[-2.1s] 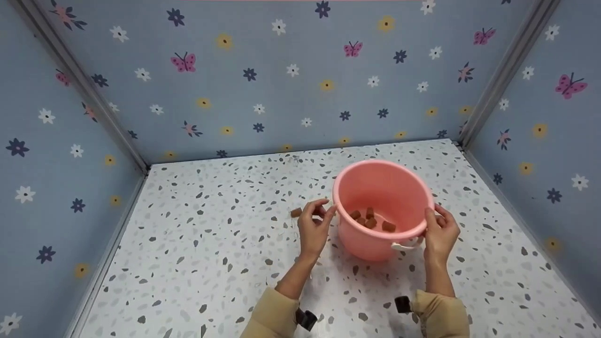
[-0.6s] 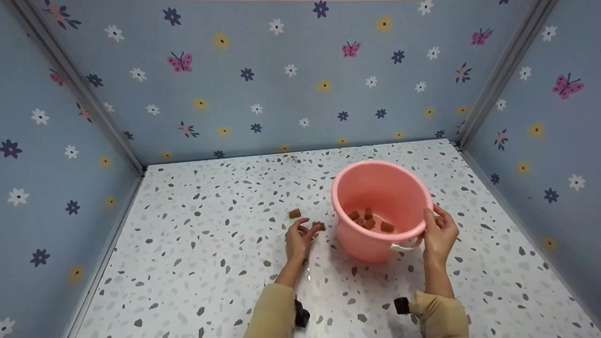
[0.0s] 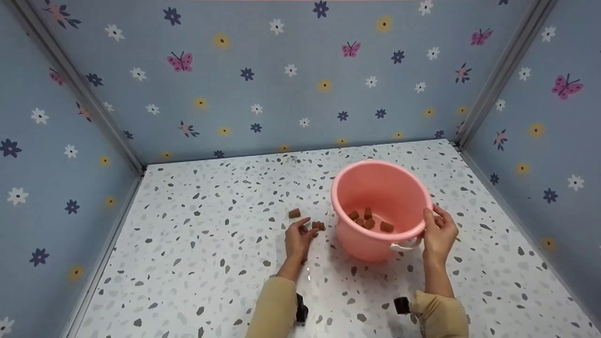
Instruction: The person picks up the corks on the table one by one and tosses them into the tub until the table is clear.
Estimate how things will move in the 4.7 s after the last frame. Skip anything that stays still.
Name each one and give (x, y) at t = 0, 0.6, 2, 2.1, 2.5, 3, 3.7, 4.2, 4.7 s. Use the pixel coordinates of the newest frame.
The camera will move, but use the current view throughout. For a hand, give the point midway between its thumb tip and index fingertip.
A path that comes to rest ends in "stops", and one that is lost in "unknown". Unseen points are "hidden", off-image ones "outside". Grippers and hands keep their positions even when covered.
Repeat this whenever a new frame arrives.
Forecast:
small brown cork: (318, 226) (319, 226) (315, 209) (315, 206) (316, 201) (319, 195) (347, 198) (361, 194) hidden
left hand: (308, 219) (309, 221) (306, 206) (307, 204) (306, 199) (310, 194) (337, 196) (351, 192) (355, 190)

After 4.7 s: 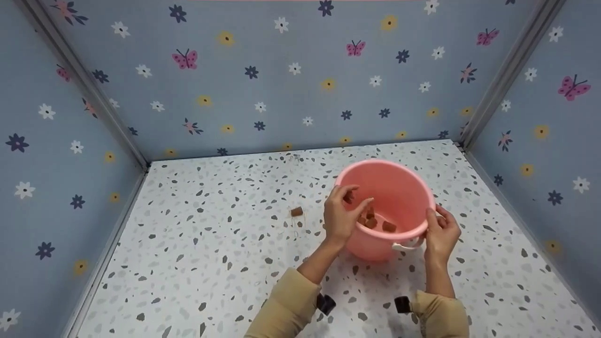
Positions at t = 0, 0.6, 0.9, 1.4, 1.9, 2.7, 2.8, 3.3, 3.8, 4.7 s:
left hand: (358, 189) (336, 181) (322, 184) (307, 189) (298, 198) (289, 208) (289, 208) (289, 207) (289, 209) (289, 213)

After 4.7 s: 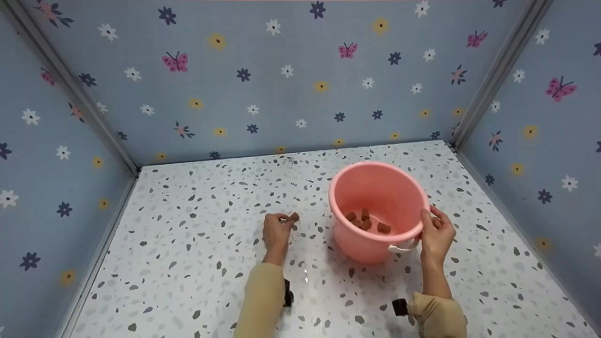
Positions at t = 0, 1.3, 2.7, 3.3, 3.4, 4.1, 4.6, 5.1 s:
small brown cork: (293, 218) (299, 186) hidden hidden hidden hidden hidden hidden
left hand: (283, 216) (290, 186) (349, 191) (343, 186) (341, 185) (321, 190) (308, 192) (291, 191)

